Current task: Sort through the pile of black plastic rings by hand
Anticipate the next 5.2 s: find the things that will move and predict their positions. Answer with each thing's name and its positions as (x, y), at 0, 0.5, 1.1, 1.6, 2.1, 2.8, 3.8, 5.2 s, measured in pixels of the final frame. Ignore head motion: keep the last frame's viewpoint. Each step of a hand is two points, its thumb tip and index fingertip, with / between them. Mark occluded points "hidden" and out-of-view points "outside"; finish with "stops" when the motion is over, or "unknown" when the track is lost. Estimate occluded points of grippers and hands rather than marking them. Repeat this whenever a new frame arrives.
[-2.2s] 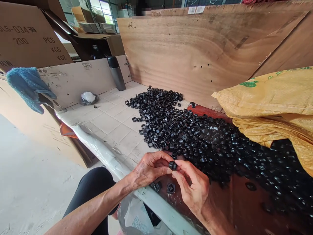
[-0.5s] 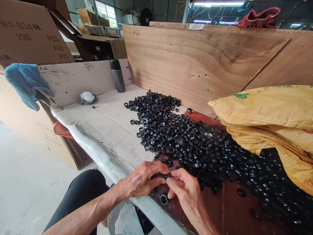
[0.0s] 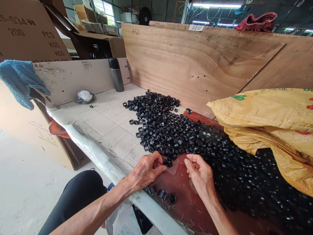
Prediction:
black plastic ring: (161, 161) (168, 169) (168, 169) (167, 167) (168, 169) (168, 170) (167, 169) (164, 181)
small black plastic insert: hidden (177, 170) (173, 169) (171, 167) (171, 169) hidden hidden hidden
left hand: (166, 167)/(163, 166) (164, 165)/(166, 164) (166, 172)/(169, 167) (168, 173)/(172, 164) (169, 175)/(169, 168) (170, 176)/(170, 170) (169, 173)/(168, 168) (162, 184)/(167, 183)
right hand: (184, 159)/(184, 157) (176, 168)/(177, 170) (174, 170)/(172, 165) (173, 171)/(171, 165) (173, 174)/(171, 167) (175, 171)/(173, 180) (174, 172)/(176, 185) (166, 180)/(167, 184)

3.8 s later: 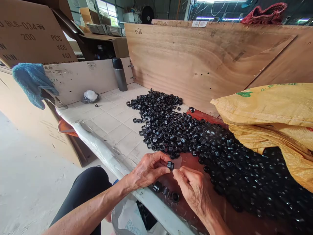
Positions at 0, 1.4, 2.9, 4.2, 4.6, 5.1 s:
black plastic ring: (170, 166) (167, 178) hidden hidden hidden hidden
black plastic ring: hidden hidden (169, 162) (169, 165) (169, 164) (159, 176)
left hand: (172, 170)/(171, 166) (165, 180)/(170, 180) (169, 170)/(169, 160) (169, 169)/(169, 163) (169, 169)/(169, 163) (172, 183)/(167, 179)
right hand: (176, 169)/(178, 182) (169, 177)/(170, 181) (174, 166)/(173, 162) (173, 171)/(175, 178) (172, 170)/(174, 172) (177, 166)/(176, 162)

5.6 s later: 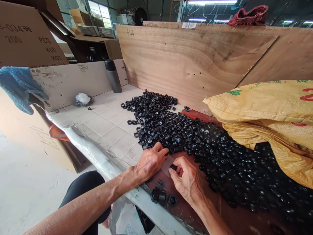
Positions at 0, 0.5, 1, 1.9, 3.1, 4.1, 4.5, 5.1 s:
black plastic ring: hidden (167, 156) (170, 159) (171, 163) (170, 160) (173, 180) stops
small black plastic insert: (174, 168) (177, 159) (174, 160) hidden hidden hidden hidden hidden
left hand: (166, 156)/(168, 153) (170, 158)/(171, 154) (171, 158)/(172, 155) (173, 166)/(175, 161) (171, 162)/(170, 157) (170, 181)/(170, 182) (132, 168)/(137, 168) (149, 157)/(148, 149)
right hand: (173, 168)/(174, 168) (176, 160)/(177, 157) (174, 163)/(173, 157) (175, 163)/(174, 167) (172, 168)/(175, 176) (181, 165)/(176, 162) (179, 169)/(170, 168) (182, 162)/(180, 147)

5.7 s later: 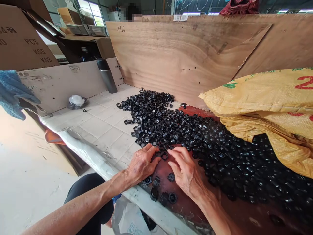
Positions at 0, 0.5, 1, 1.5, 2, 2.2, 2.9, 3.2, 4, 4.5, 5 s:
small black plastic insert: hidden (180, 154) (176, 156) (172, 160) (171, 160) (170, 160) (172, 157) (170, 159) hidden hidden hidden
left hand: (158, 157)/(159, 152) (160, 164)/(167, 158) (161, 163)/(166, 156) (164, 161)/(169, 152) (165, 165)/(166, 157) (165, 165)/(168, 157) (164, 161)/(166, 153) (164, 166)/(162, 161) (166, 169)/(167, 160) (166, 169)/(166, 161) (164, 166)/(164, 157)
right hand: (174, 160)/(168, 154) (180, 155)/(175, 150) (173, 157)/(174, 154) (171, 162)/(171, 156) (172, 163)/(172, 155) (172, 163)/(170, 158) (174, 161)/(172, 155) (170, 163)/(172, 157) (170, 164)/(171, 155) (169, 168)/(167, 165) (167, 169)/(168, 172)

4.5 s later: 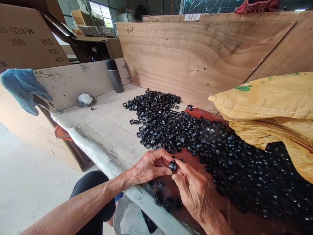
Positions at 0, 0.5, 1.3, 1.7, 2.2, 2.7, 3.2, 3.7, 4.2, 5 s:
black plastic ring: (173, 166) (171, 164) (165, 179) stops
black plastic ring: hidden hidden (172, 160) (170, 163) (167, 168) (168, 165) (173, 164) (172, 164) (174, 165) (173, 167)
small black plastic insert: hidden hidden hidden hidden hidden (210, 161) (183, 162) (177, 164) (177, 164) hidden
left hand: (173, 174)/(173, 165) (171, 170)/(170, 161) (173, 168)/(175, 159) (170, 166)/(176, 163) (167, 170)/(174, 172) (168, 168)/(175, 166) (168, 169)/(173, 161) (173, 170)/(172, 162) (172, 170)/(177, 163) (173, 172)/(176, 165)
right hand: (176, 172)/(173, 168) (173, 173)/(174, 176) (186, 163)/(184, 155) (179, 166)/(174, 153) (206, 177)/(217, 165) (197, 159)/(204, 155) (183, 165)/(182, 160) (178, 167)/(175, 163) (177, 167)/(176, 164) (180, 167)/(182, 155)

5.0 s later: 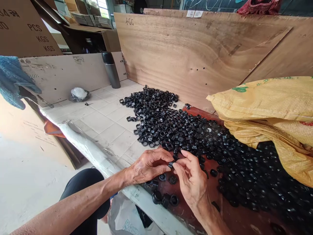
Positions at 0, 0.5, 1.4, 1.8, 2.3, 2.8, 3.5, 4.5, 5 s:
black plastic ring: (171, 164) (171, 161) (172, 163) (171, 163) (171, 166) (171, 165) (171, 173) (176, 181) (176, 181)
left hand: (171, 169)/(174, 163) (169, 165)/(171, 160) (169, 167)/(171, 163) (169, 166)/(171, 162) (169, 169)/(172, 164) (169, 169)/(172, 164) (167, 176)/(174, 171) (174, 165)/(174, 159) (176, 162)/(174, 153)
right hand: (177, 164)/(180, 153) (173, 169)/(174, 167) (176, 167)/(176, 178) (173, 171)/(174, 171) (175, 167)/(173, 169) (174, 169)/(171, 167) (174, 165)/(175, 172) (182, 166)/(177, 161) (183, 162)/(183, 153)

